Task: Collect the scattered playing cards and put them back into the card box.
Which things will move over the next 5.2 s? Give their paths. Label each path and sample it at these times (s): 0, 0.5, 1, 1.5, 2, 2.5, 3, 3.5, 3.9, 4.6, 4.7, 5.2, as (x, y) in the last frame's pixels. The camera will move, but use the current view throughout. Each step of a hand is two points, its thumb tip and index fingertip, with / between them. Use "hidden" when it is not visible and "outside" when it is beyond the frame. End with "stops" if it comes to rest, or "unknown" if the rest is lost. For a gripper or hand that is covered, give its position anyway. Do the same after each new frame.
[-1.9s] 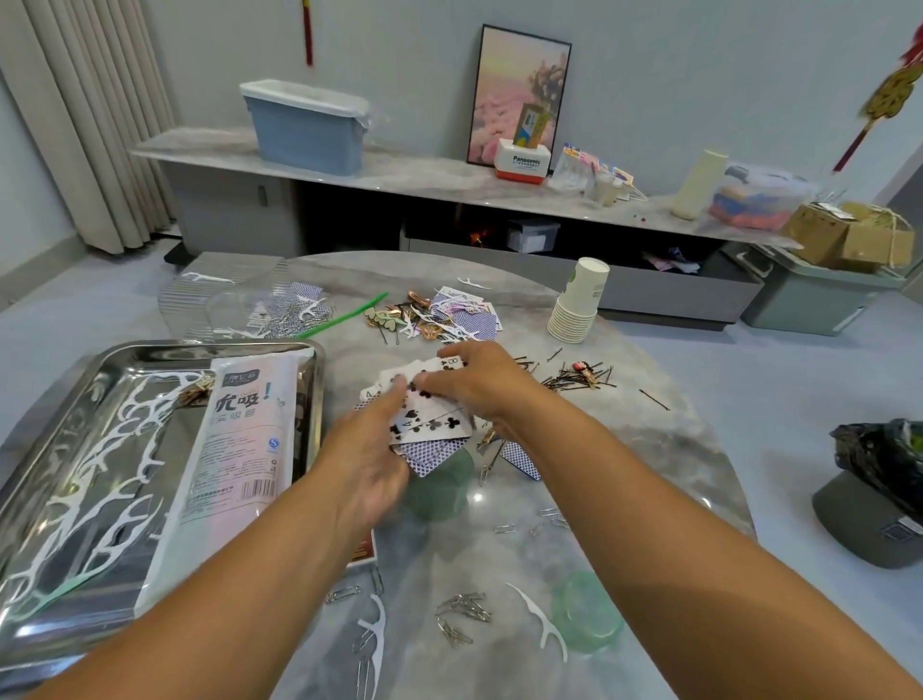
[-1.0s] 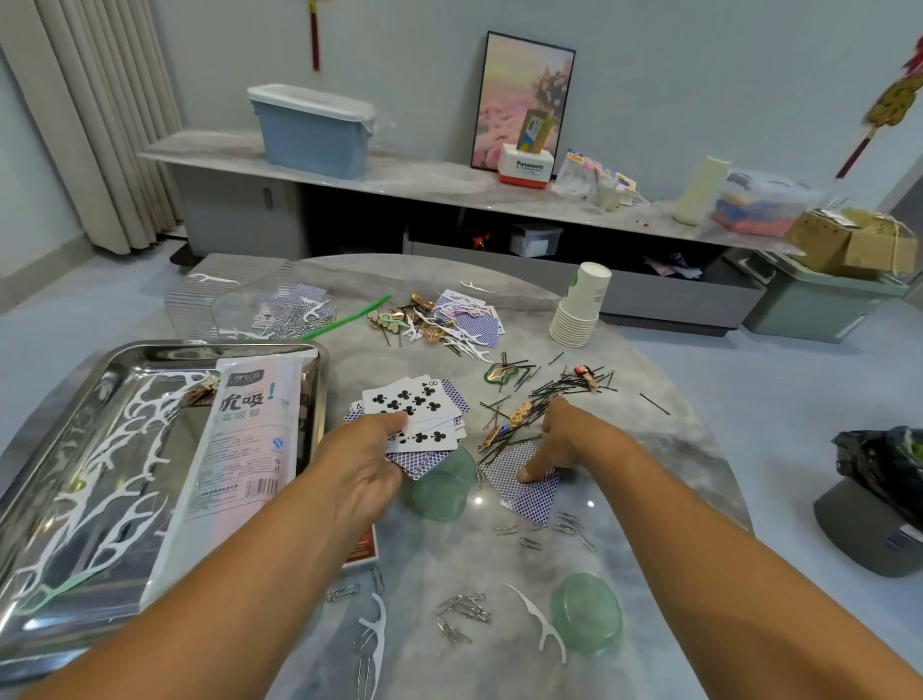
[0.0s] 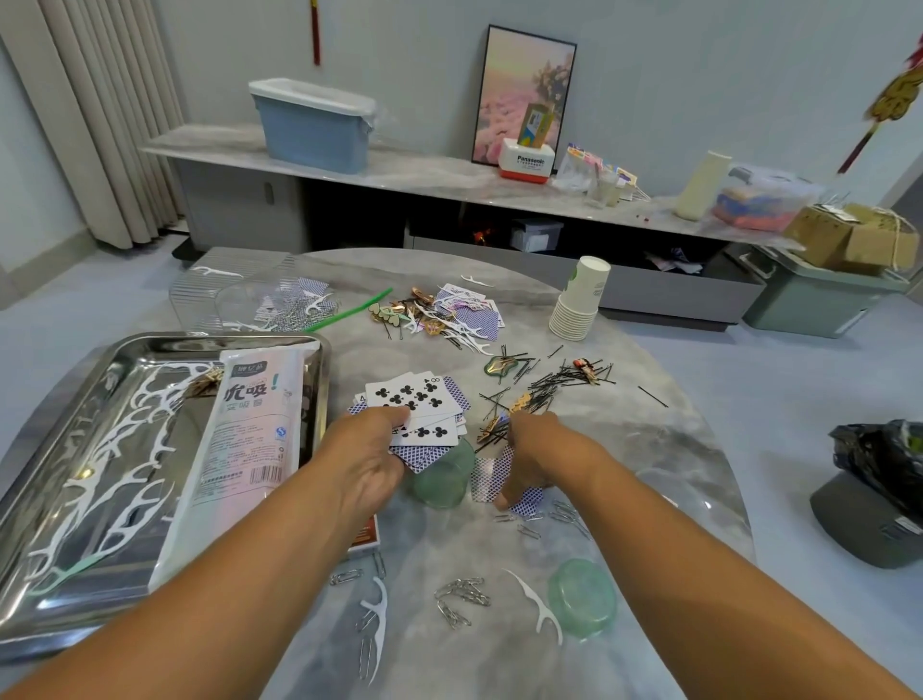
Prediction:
main stack of playing cards: (415, 417) (413, 411) (422, 416) (395, 335) (424, 333) (416, 346) (415, 346) (415, 344) (412, 323) (377, 301) stops
few blue-backed playing cards: (505, 482) (524, 460) (433, 372) hidden hidden hidden hidden hidden hidden hidden hidden hidden
bunch of blue-backed playing cards: (472, 312) (472, 312) (472, 312) (472, 312) (472, 312) (467, 323) (463, 322) (481, 303) (461, 267) hidden hidden hidden
left hand: (413, 420)/(408, 401) (407, 415)/(405, 395) (415, 388)/(425, 386) (387, 335)/(384, 326) (419, 330)/(422, 318) (411, 339)/(404, 327) (413, 342)/(408, 328) (408, 343)/(409, 329) (398, 320)/(404, 318) (373, 298)/(365, 296) (374, 300)/(368, 298) (372, 306)/(367, 300)
right hand: (492, 502)/(520, 431) (525, 462)/(545, 447) (442, 375)/(450, 368) (496, 314)/(485, 305) (479, 325)/(477, 276) (440, 325)/(461, 314) (444, 327)/(457, 314) (471, 304)/(486, 289) (457, 262)/(470, 264) (436, 342)/(469, 328) (423, 342)/(460, 326) (429, 350)/(447, 323)

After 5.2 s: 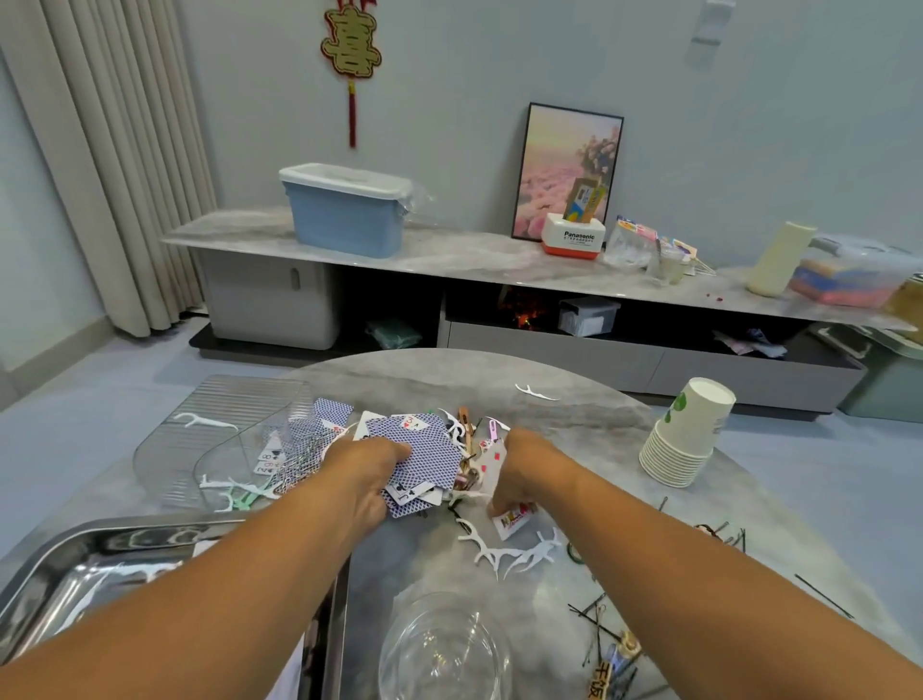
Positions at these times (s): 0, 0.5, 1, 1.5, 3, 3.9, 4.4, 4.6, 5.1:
main stack of playing cards: (415, 459) (432, 455) (473, 422) (496, 422) (548, 384) (447, 441) (439, 450) (442, 451) (465, 394)
red diamond and king cards: (500, 488) (478, 438) hidden hidden hidden hidden hidden hidden hidden
bunch of blue-backed playing cards: (303, 440) (303, 440) (303, 440) (303, 440) (303, 440) (339, 453) (359, 449) (362, 439) (377, 385)
clear plastic container: (231, 445) (231, 445) (231, 445) (251, 439) (587, 470) stops
left hand: (411, 458)/(404, 446) (428, 452)/(435, 442) (352, 390)/(316, 329) (240, 440)/(220, 376) (493, 432)/(466, 397) (362, 455)/(308, 433) (379, 460)/(329, 434) (381, 456)/(344, 419) (379, 382)/(391, 373)
right hand: (485, 511)/(507, 464) (472, 436)/(475, 430) (458, 427)/(474, 414) (476, 423)/(497, 410) (533, 382)/(552, 369) (434, 445)/(452, 423) (424, 451)/(442, 425) (429, 452)/(447, 427) (457, 394)/(474, 381)

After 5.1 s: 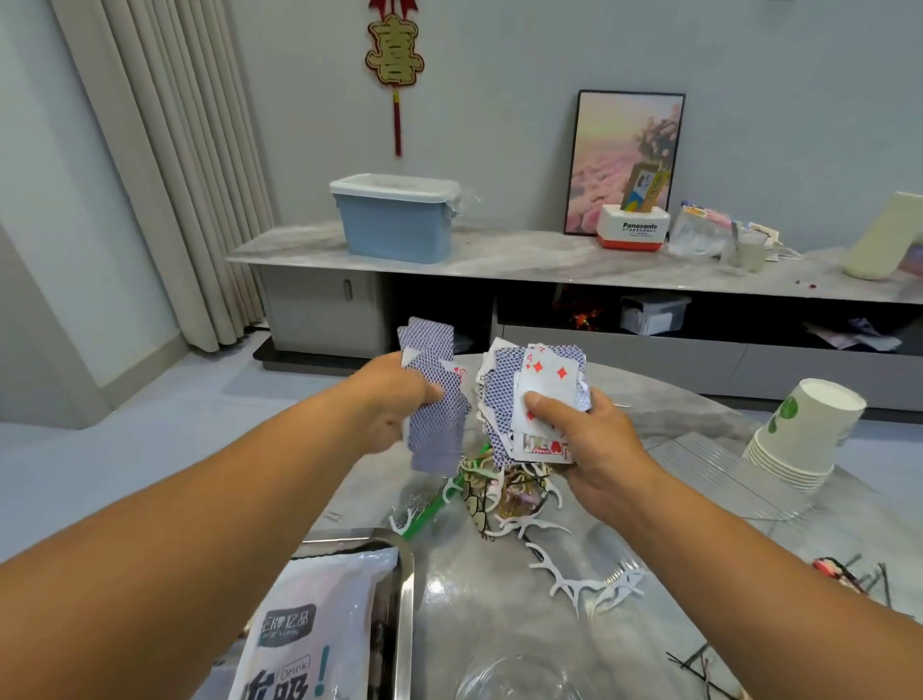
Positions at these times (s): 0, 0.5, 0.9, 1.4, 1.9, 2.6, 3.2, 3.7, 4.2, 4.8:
main stack of playing cards: (531, 404) (479, 429) (422, 427) (417, 422) (413, 420) (410, 424) (547, 502) outside outside hidden
pile of hair clips and floss picks: (508, 498) (508, 498) (508, 498) (508, 498) (508, 498) (537, 611) (596, 632) stops
green straw: (438, 501) (438, 501) (438, 501) (438, 501) (438, 501) (434, 642) (444, 629) stops
left hand: (437, 392)/(448, 382) (495, 413)/(494, 412) (435, 418)/(428, 425) (426, 416)/(417, 422) (421, 417)/(411, 422) (419, 418)/(409, 426) (556, 491)/(567, 500) unknown
right hand: (522, 404)/(539, 388) (509, 404)/(483, 412) (549, 398)/(579, 402) (535, 371)/(537, 394) (492, 378)/(491, 370) (509, 544)/(481, 525) (533, 526)/(546, 486) outside unknown

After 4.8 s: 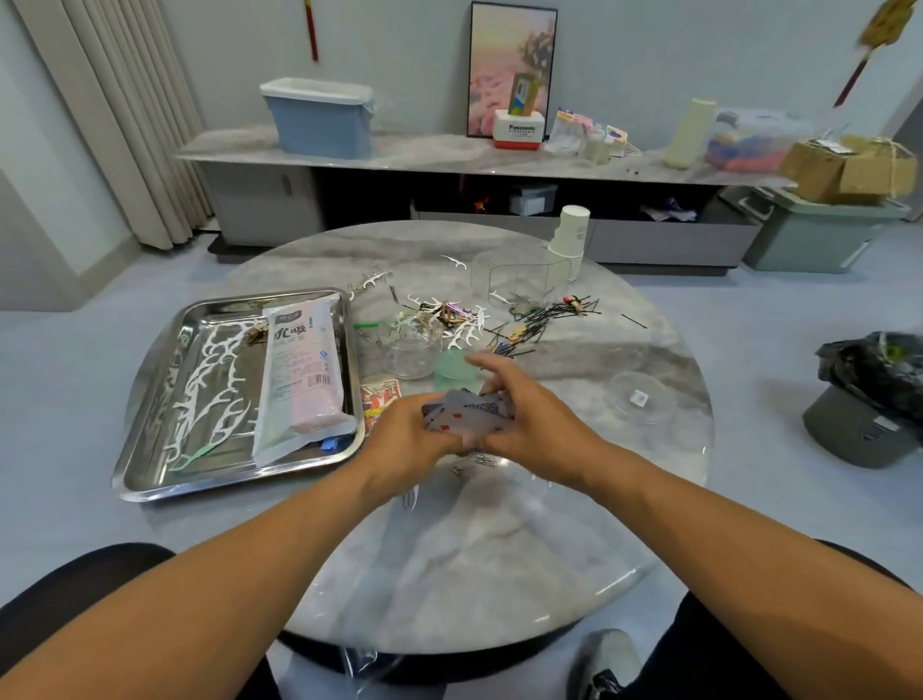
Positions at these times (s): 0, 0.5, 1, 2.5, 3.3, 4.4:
main stack of playing cards: (467, 413) (390, 343) (347, 331) (399, 386) (428, 453) (441, 455)
red card box: (381, 400) (381, 400) (381, 400) (481, 418) (500, 414) (500, 414)
left hand: (474, 444)/(476, 410) (401, 356)/(382, 336) (362, 341)/(340, 324) (411, 399)/(401, 381) (460, 493)/(429, 415) (468, 491)/(434, 405)
right hand: (465, 441)/(465, 356) (394, 508)/(387, 490) (439, 443)/(440, 424) (497, 429)/(478, 390) (442, 427)/(433, 427) (437, 425)/(448, 411)

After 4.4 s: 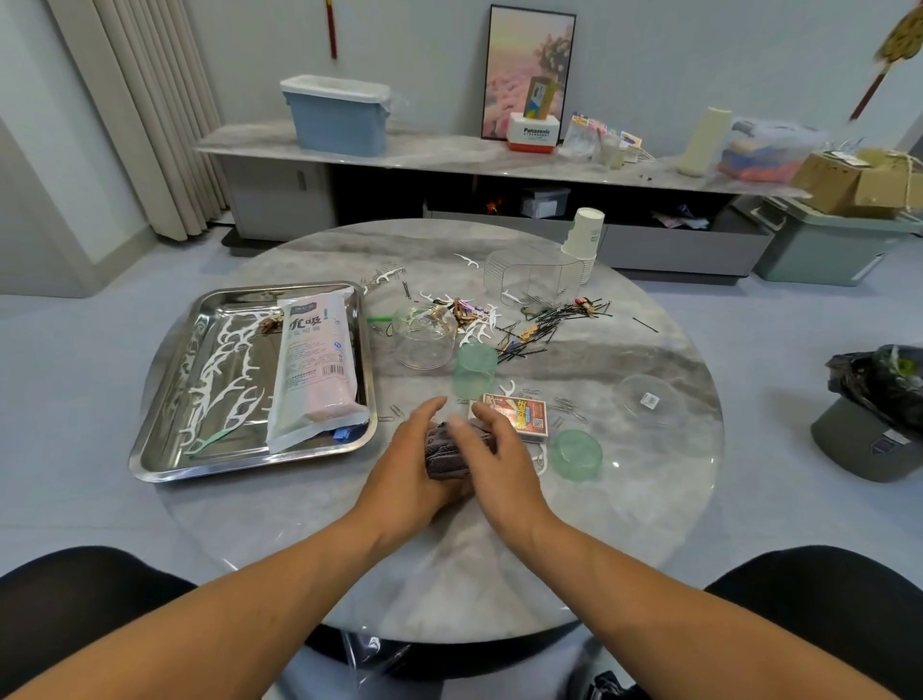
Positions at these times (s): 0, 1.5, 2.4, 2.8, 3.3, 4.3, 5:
main stack of playing cards: (453, 447) (459, 443) (458, 449) (464, 445) (459, 449) (474, 433) (489, 366)
left hand: (479, 484)/(447, 398) (472, 472)/(460, 409) (474, 482)/(461, 412) (475, 483)/(461, 413) (472, 482)/(460, 442) (448, 470)/(448, 398) (437, 336)/(454, 346)
right hand: (451, 417)/(461, 405) (420, 450)/(458, 390) (469, 411)/(480, 388) (513, 423)/(501, 408) (462, 430)/(461, 409) (448, 452)/(473, 395) (467, 359)/(484, 332)

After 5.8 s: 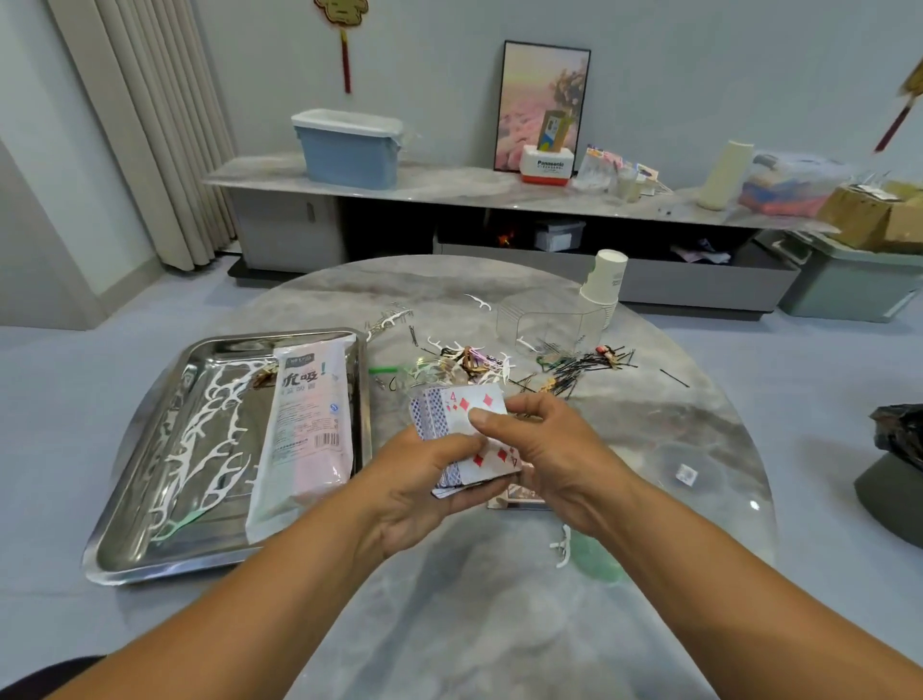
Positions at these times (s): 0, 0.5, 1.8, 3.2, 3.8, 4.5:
main stack of playing cards: (461, 436) (423, 437) (394, 441) (371, 430) (350, 423) (418, 448)
four of diamonds and heart cards: (483, 421) (482, 423) (425, 566) stops
small packet of cards with queen of spades: hidden hidden (451, 448) (479, 433) (427, 525) (449, 542)
left hand: (487, 450)/(492, 421) (464, 428)/(457, 409) (444, 438)/(432, 423) (396, 426)/(378, 409) (371, 420)/(356, 404) (431, 433)/(427, 426)
right hand: (465, 419)/(486, 407) (481, 408)/(470, 409) (454, 447)/(450, 450) (487, 428)/(477, 425) (445, 552)/(445, 525) (447, 449)/(447, 449)

